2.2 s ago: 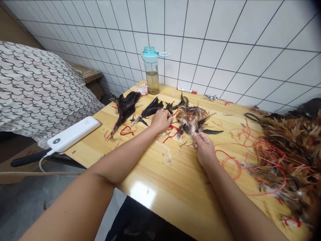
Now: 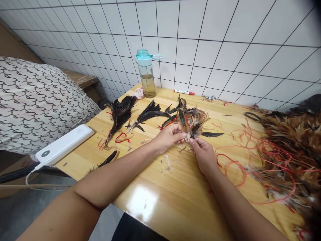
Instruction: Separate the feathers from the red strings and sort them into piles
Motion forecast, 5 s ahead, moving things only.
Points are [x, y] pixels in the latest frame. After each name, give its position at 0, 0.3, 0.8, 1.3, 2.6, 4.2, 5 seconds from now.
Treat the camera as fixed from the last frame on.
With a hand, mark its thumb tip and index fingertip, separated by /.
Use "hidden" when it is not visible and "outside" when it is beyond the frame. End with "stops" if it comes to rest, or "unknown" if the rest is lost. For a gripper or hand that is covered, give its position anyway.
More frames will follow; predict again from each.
left hand: [190, 135]/[183, 135] [190, 136]/[184, 137] [191, 138]/[185, 137] [181, 128]/[180, 129] [176, 129]/[178, 129] [187, 136]/[186, 138] [187, 139]/[185, 141]
right hand: [188, 139]/[190, 145] [186, 141]/[188, 147] [186, 141]/[189, 147] [189, 139]/[189, 142] [194, 135]/[194, 140] [192, 137]/[193, 144] [186, 141]/[189, 147]

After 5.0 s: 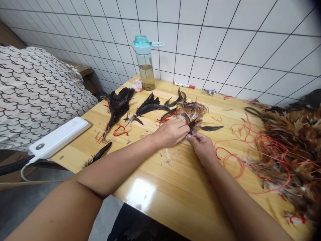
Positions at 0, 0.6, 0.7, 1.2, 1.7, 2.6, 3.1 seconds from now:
left hand: [188, 133]/[185, 134] [185, 126]/[183, 127] [185, 134]/[183, 134] [183, 134]/[182, 137] [186, 131]/[185, 133] [188, 133]/[185, 134] [186, 130]/[186, 130]
right hand: [187, 135]/[189, 140] [191, 132]/[191, 132] [192, 131]/[192, 132] [191, 132]/[190, 132] [190, 133]/[190, 137] [186, 135]/[188, 139] [186, 135]/[188, 139]

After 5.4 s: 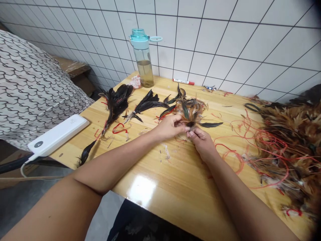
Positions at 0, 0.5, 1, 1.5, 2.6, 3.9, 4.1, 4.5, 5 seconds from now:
small bunch of brown and black feathers: [191, 120] [198, 117] [197, 117] hidden [196, 120] [192, 123] [192, 124] [189, 123] [195, 120]
right hand: [187, 131]/[188, 137] [194, 126]/[194, 130] [193, 126]/[193, 131] unknown

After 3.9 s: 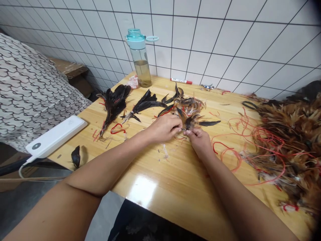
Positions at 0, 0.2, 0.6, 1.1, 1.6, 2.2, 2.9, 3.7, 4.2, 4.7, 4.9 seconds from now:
small bunch of brown and black feathers: [190, 122] [189, 123] [187, 122] [192, 119] [191, 119] [192, 121] [189, 121] [188, 121] [186, 119] stops
dark feather with grey down: hidden hidden hidden [169, 124] [172, 126] [178, 116] [180, 117] hidden hidden hidden hidden
left hand: [180, 128]/[179, 131] [179, 130]/[179, 133] [182, 130]/[180, 133] [168, 117]/[168, 118] [163, 129]/[161, 129] [182, 125]/[180, 123] [188, 127]/[184, 125] [187, 130]/[184, 134] [188, 131]/[183, 131] [188, 127]/[182, 127] [189, 130]/[183, 131]

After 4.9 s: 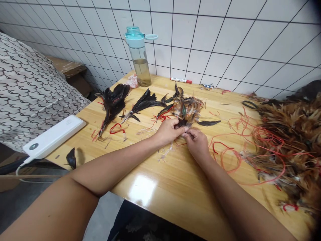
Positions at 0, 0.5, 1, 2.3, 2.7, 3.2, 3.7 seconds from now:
small bunch of brown and black feathers: [185, 118] [185, 118] [186, 118] [207, 115] [205, 115] stops
left hand: [189, 130]/[183, 131] [190, 130]/[187, 130] [190, 131]/[190, 128] [172, 119]/[178, 118] [161, 111]/[162, 112] [177, 121]/[177, 123] [171, 122]/[175, 122]
right hand: [183, 133]/[182, 137] [186, 132]/[184, 137] [187, 132]/[186, 138] [199, 123]/[202, 128] [199, 122]/[201, 128] stops

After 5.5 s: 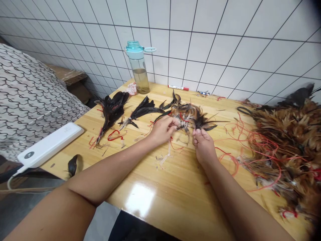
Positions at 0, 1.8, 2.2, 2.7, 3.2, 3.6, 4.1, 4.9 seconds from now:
small bunch of brown and black feathers: [200, 121] [194, 125] [191, 125] [189, 127] [194, 124] [199, 123] [195, 123] [190, 127]
left hand: [176, 127]/[177, 126] [178, 122]/[174, 124] [185, 129]/[180, 131] [186, 133]/[182, 133] [177, 126]/[178, 124] [173, 130]/[174, 130] [182, 128]/[178, 129] [186, 133]/[181, 133]
right hand: [194, 128]/[195, 134] [191, 131]/[188, 137] [188, 132]/[184, 136] [184, 134]/[186, 142] [188, 131]/[187, 135] [192, 129]/[193, 133] [190, 130]/[188, 136] [186, 135]/[185, 140]

